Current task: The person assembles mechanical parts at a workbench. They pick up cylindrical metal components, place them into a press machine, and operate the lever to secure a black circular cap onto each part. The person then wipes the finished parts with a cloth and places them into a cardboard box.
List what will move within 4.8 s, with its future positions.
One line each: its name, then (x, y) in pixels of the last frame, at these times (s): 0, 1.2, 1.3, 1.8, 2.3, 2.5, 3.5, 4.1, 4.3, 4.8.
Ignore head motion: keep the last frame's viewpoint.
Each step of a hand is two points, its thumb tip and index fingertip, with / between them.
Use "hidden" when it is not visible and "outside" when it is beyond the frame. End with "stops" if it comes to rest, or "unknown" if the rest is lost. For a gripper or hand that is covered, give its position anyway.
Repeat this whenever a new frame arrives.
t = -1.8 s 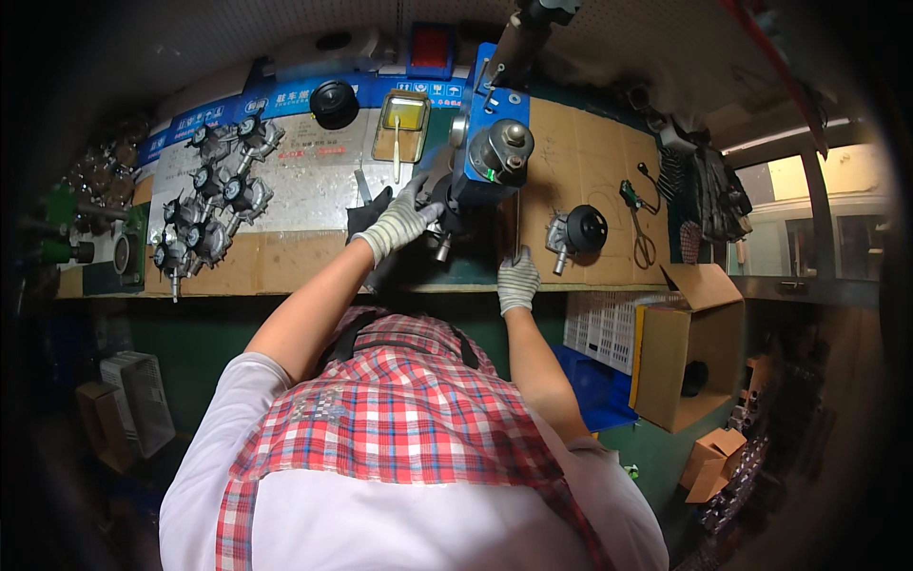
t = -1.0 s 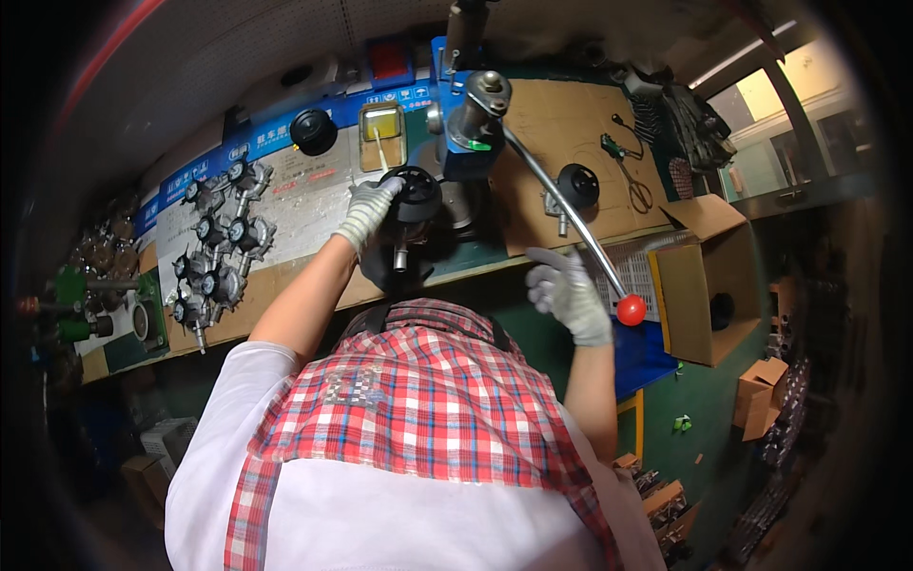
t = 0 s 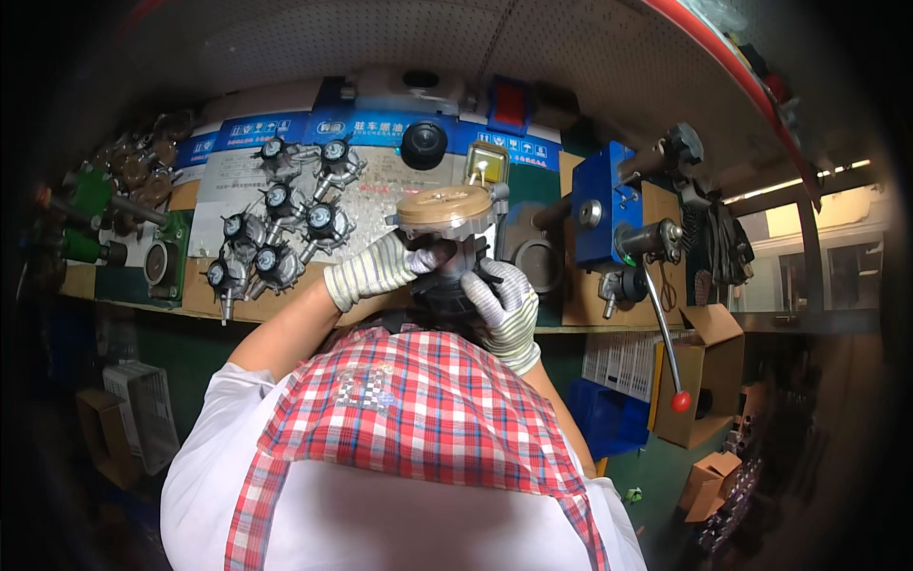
metal blower assembly with black cap: (447, 250) (481, 252) (481, 250) (446, 251) (485, 230) (485, 232) (412, 246) (391, 275) stops
left hand: (449, 255)/(455, 222) (486, 264)/(477, 238) (487, 265)/(480, 237) (446, 246)/(462, 208) (481, 266)/(457, 241) (483, 267)/(463, 234) (399, 264)/(398, 248) (377, 226)/(373, 238) (384, 230)/(380, 252) (384, 227)/(380, 244)
right hand: (472, 296)/(464, 276) (541, 287)/(567, 261) (533, 288)/(558, 257) (491, 306)/(528, 245) (534, 235)/(502, 228) (524, 239)/(489, 228) (455, 220)/(434, 235) (398, 225)/(406, 228) (435, 244)/(422, 268) (426, 241)/(426, 264)

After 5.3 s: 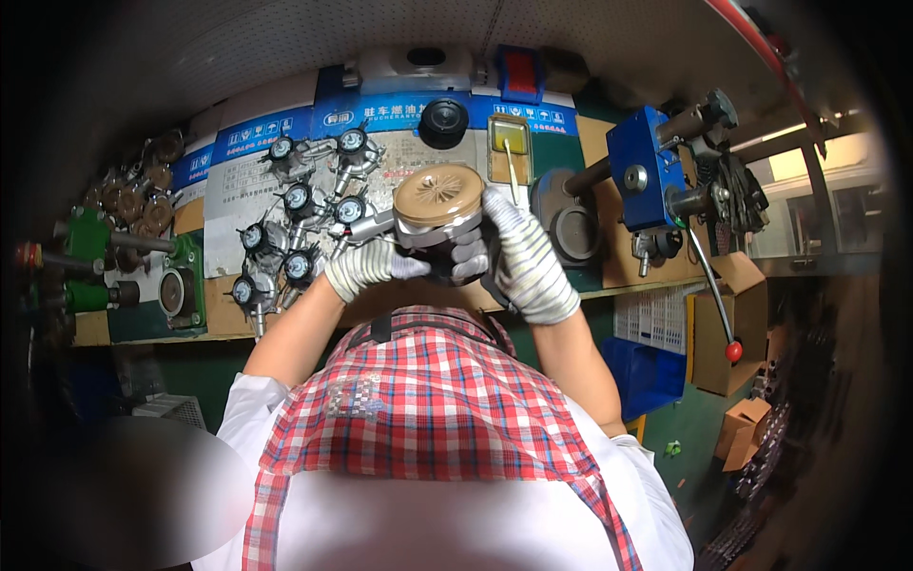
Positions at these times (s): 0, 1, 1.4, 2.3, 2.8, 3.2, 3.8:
metal blower assembly with black cap: (438, 218) (576, 291) (641, 278) hidden hidden hidden hidden
metal motor housing: (352, 216) (352, 216) (352, 216) (423, 244) (424, 253) (435, 219) (435, 222)
small white brush: (512, 168) (512, 168) (512, 168) (512, 168) (525, 150) (474, 170) (474, 184)
left hand: (424, 267)/(439, 222) (554, 276)/(568, 295) (502, 260)/(506, 264) (408, 262)/(385, 222) (436, 263)/(415, 222) (454, 223)/(445, 222) (449, 226)/(441, 224)
right hand: (499, 188)/(461, 205) (588, 313)/(602, 281) (655, 260)/(648, 263) (523, 222)/(521, 229) (521, 161)/(522, 162) (505, 197)/(499, 177) (491, 193)/(484, 200)

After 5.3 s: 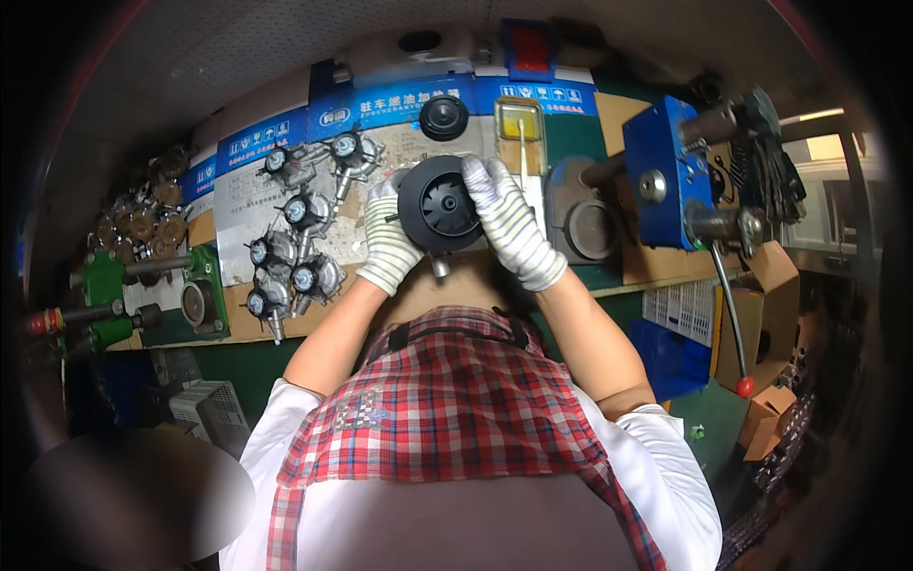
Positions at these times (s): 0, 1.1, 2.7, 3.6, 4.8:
metal motor housing: (437, 243) (601, 249) (610, 237) (604, 241) (551, 218)
black circular cap: (444, 204) (599, 226) (614, 215) (605, 218) (549, 265)
press lever with red knob: (732, 314) (732, 314) (671, 265) (631, 231) (729, 308)
left hand: (443, 210)/(425, 185) (606, 238)/(596, 205) (610, 232)/(597, 184) (587, 219)/(562, 197) (492, 241)/(496, 229)
right hand: (474, 157)/(469, 157) (621, 214)/(628, 200) (663, 299)/(661, 303) (625, 257)/(630, 253) (538, 290)/(562, 229)

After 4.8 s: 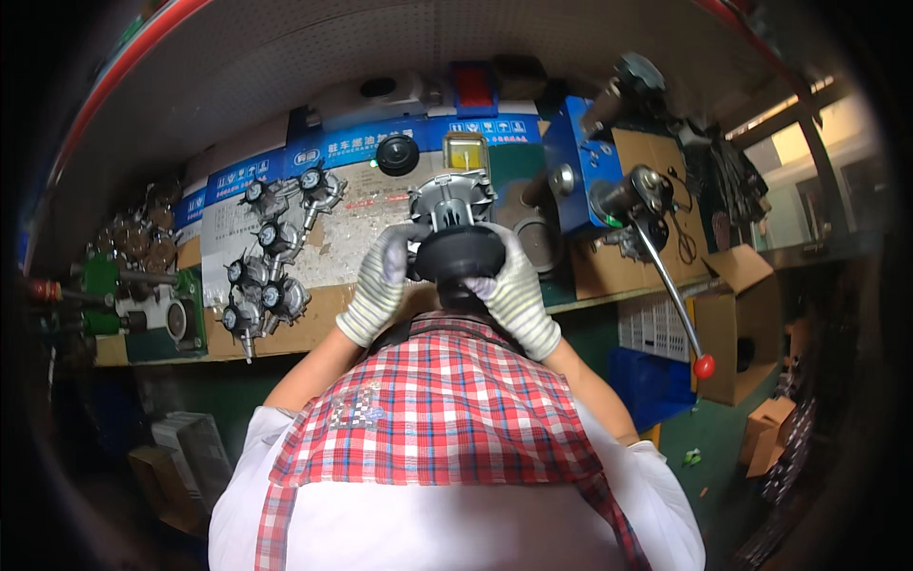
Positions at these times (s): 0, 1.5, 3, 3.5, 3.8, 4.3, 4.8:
metal motor housing: (452, 208) (420, 223) (617, 301) (629, 246) (621, 247) stops
metal motor housing: (282, 297) (282, 297) (282, 297) (288, 296) (287, 299) (376, 290) (390, 272)
black circular cap: (461, 256) (456, 282) (614, 289) (649, 227) hidden hidden hidden
small white brush: (466, 161) (466, 161) (466, 161) (466, 161) (466, 161) (472, 179) (427, 186)
left hand: (410, 238)/(422, 235) (445, 244)/(442, 216) (463, 263)/(477, 277) (294, 284)/(269, 275) (296, 298)/(274, 287) (364, 322)/(338, 280) (401, 276)/(399, 258)
right hand: (454, 280)/(480, 229) (467, 307)/(507, 225) (636, 275)/(631, 281) (647, 246)/(652, 255) (599, 298)/(601, 302) (473, 196)/(486, 199) (446, 202)/(448, 196)

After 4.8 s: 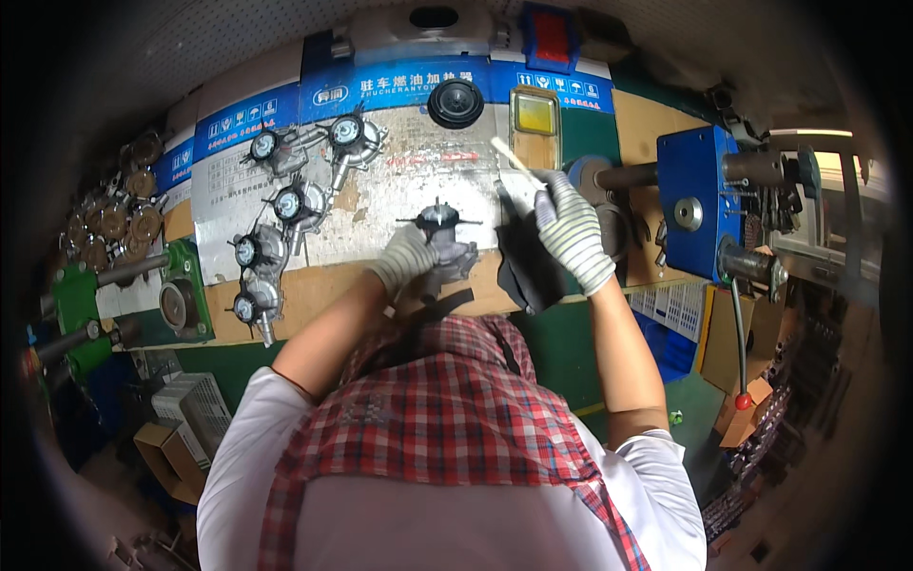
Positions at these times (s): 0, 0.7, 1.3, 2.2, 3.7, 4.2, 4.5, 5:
metal motor housing: (442, 246) (437, 243) (361, 255) (459, 262) (602, 240) (628, 244) (621, 240) (628, 248)
black circular cap: (455, 103) (455, 103) (455, 103) (507, 237) (609, 218) (640, 223) (632, 220) (636, 229)
press lever with red knob: (742, 340) (742, 340) (742, 340) (742, 340) (742, 340) (742, 340) (695, 290) (666, 266)
small white brush: (519, 164) (475, 213) (537, 132) (547, 158) stops
left hand: (458, 252)/(451, 228) (461, 249)/(434, 240) (356, 253)/(379, 250) (463, 220)/(448, 183) (594, 244)/(583, 180) (628, 239)/(627, 191) (620, 234)/(619, 180) (622, 241)/(629, 200)
right hand: (542, 190)/(539, 178) (499, 205)/(494, 202) (532, 135)/(548, 136) (538, 196)/(518, 179) (613, 209)/(619, 197) (759, 317)/(726, 294) (683, 333)/(685, 325) (660, 306)/(657, 311)

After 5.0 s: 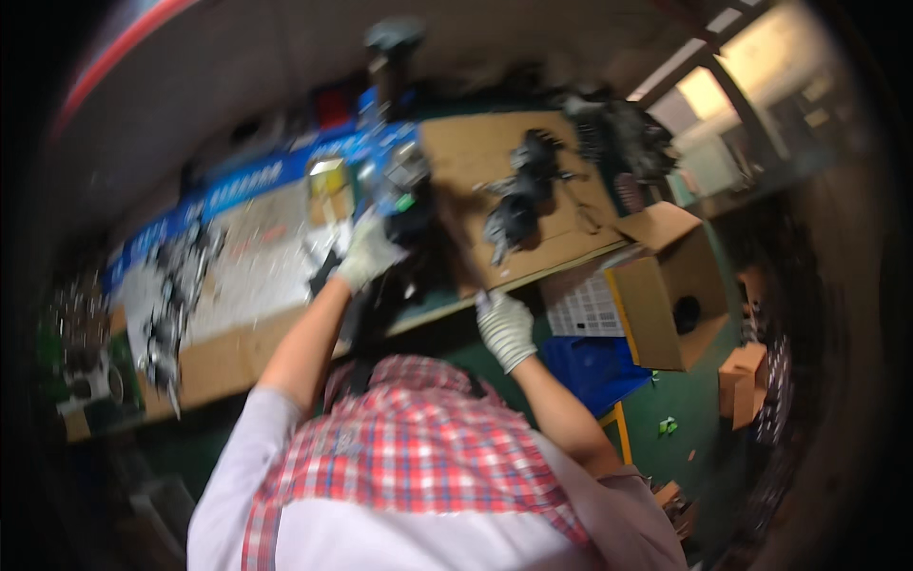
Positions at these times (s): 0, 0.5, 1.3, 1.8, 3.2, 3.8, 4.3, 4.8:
metal motor housing: (404, 250) (373, 253) (380, 257) (307, 259) (234, 251) (256, 259) (524, 304) (560, 228)
black circular cap: (408, 230) (369, 230) (385, 235) (318, 243) (259, 302) (277, 302) (537, 285) (571, 215)
press lever with red knob: (459, 250) (425, 237) (474, 257) (502, 257) stops
left hand: (408, 248)/(400, 208) (391, 256)/(379, 222) (368, 216)/(373, 215) (320, 222)/(317, 220) (234, 271)/(248, 240) (242, 261)/(274, 247) (276, 276)/(298, 283) (271, 349)/(269, 342)
right hand: (479, 294)/(488, 302) (449, 279)/(458, 278) (480, 296)/(492, 273) (461, 284)/(421, 284) (274, 293)/(247, 278) (286, 312)/(262, 282) (545, 273)/(553, 279) (585, 220)/(587, 220)

